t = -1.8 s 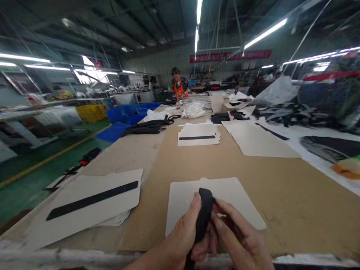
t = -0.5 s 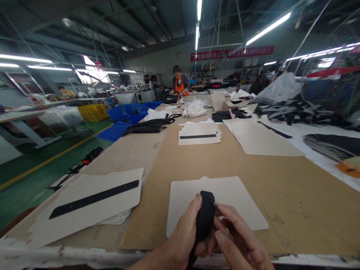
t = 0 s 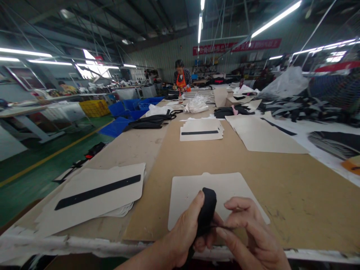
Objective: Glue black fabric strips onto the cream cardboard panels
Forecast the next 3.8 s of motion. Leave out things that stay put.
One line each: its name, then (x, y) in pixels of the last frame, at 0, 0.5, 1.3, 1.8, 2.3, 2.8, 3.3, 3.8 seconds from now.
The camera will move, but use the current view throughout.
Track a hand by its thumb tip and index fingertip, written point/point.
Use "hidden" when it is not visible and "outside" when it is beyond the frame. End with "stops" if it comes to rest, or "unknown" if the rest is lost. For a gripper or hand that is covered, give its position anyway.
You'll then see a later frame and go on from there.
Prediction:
bundle of black fabric strips: (205, 216) (165, 218) (169, 194) (173, 195) (177, 205) (133, 224) stops
black fabric strip: (218, 225) (218, 221) (206, 197) (208, 195) (211, 196) stops
left hand: (200, 190)/(219, 230) (181, 228)/(179, 238) (179, 196)/(178, 193) (178, 194)/(178, 189) (174, 206)/(181, 200) (168, 212)/(179, 205) (173, 206)/(178, 204) (177, 202)/(177, 203)
right hand: (222, 230)/(221, 232) (257, 209)/(254, 209) (243, 188)/(242, 191) (243, 188)/(241, 190) (243, 190)/(241, 192) stops

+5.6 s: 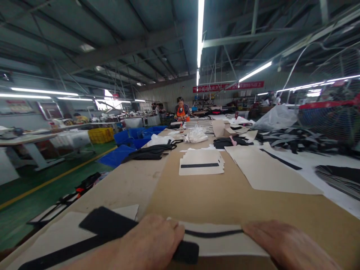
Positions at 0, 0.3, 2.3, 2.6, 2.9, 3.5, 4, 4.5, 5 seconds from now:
bundle of black fabric strips: (130, 229) (156, 163) outside outside outside outside outside (177, 269) (180, 265)
black fabric strip: (210, 235) (199, 164) (201, 171) stops
cream cardboard panel: (214, 238) (200, 166) (201, 171) stops
cream cardboard panel: (274, 174) (274, 174) outside (235, 268) stops
black fabric strip: hidden hidden hidden hidden hidden outside outside (226, 263) (226, 260)
left hand: (166, 246)/(182, 244) (178, 167)/(183, 168) outside outside outside outside outside (192, 267)/(190, 256) (190, 259)/(191, 253)
right hand: (263, 244)/(241, 239) (226, 169)/(216, 166) outside outside outside outside outside (276, 259)/(268, 258) (277, 260)/(266, 257)

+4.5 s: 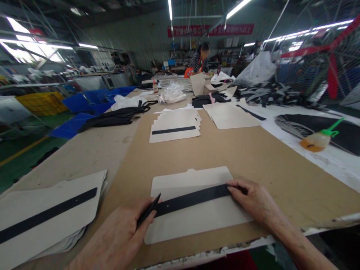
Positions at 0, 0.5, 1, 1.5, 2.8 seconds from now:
bundle of black fabric strips: (144, 215) (148, 211) (149, 211) (115, 257) (118, 233)
black fabric strip: (191, 199) (191, 197) (192, 197) (202, 204) (198, 197)
left hand: (158, 210)/(159, 202) (157, 205)/(161, 199) (158, 204)/(162, 199) (132, 269)/(170, 222) (156, 205)/(157, 204)

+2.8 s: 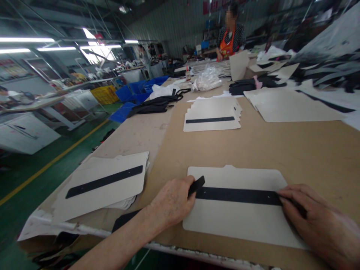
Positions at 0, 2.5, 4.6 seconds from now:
bundle of black fabric strips: (160, 208) (156, 119) (169, 240)
cream cardboard panel: (239, 201) (206, 120) (207, 124)
black fabric strip: (237, 196) (205, 122) (207, 124)
cream cardboard panel: (294, 107) (294, 107) (247, 232)
left hand: (192, 192)/(192, 191) (192, 123)/(189, 122) outside/(192, 239)
right hand: (284, 201)/(279, 195) (251, 118)/(255, 107) unknown

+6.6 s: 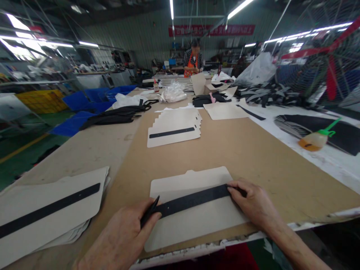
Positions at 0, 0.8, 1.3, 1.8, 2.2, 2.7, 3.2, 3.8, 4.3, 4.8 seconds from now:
bundle of black fabric strips: (146, 216) (150, 211) (102, 263) (106, 247) (107, 242) (108, 242) (113, 236) (111, 237) (103, 218) (94, 197)
cream cardboard panel: (195, 204) (195, 204) (195, 204) (195, 204) (195, 204) (195, 204) (195, 204) (195, 204) (189, 190) (184, 176)
black fabric strip: (191, 200) (192, 199) (197, 204) (198, 199) (197, 198) (198, 198) (197, 197) (196, 198) (190, 186) (185, 174)
left hand: (157, 210)/(159, 202) (159, 207)/(160, 201) (145, 244)/(164, 215) (156, 210)/(156, 208) (156, 208)/(156, 208) (156, 207)/(156, 204) (152, 219)/(169, 207) (144, 224)/(170, 204) unknown

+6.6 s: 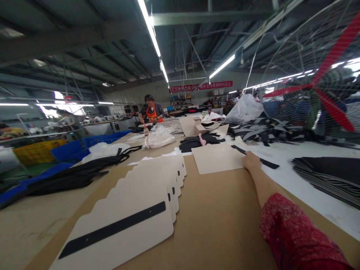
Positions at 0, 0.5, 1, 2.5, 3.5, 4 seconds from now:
cream cardboard panel: (220, 159) (242, 182) hidden hidden hidden hidden
right hand: (245, 156)/(245, 153) (281, 176)/(275, 174) unknown

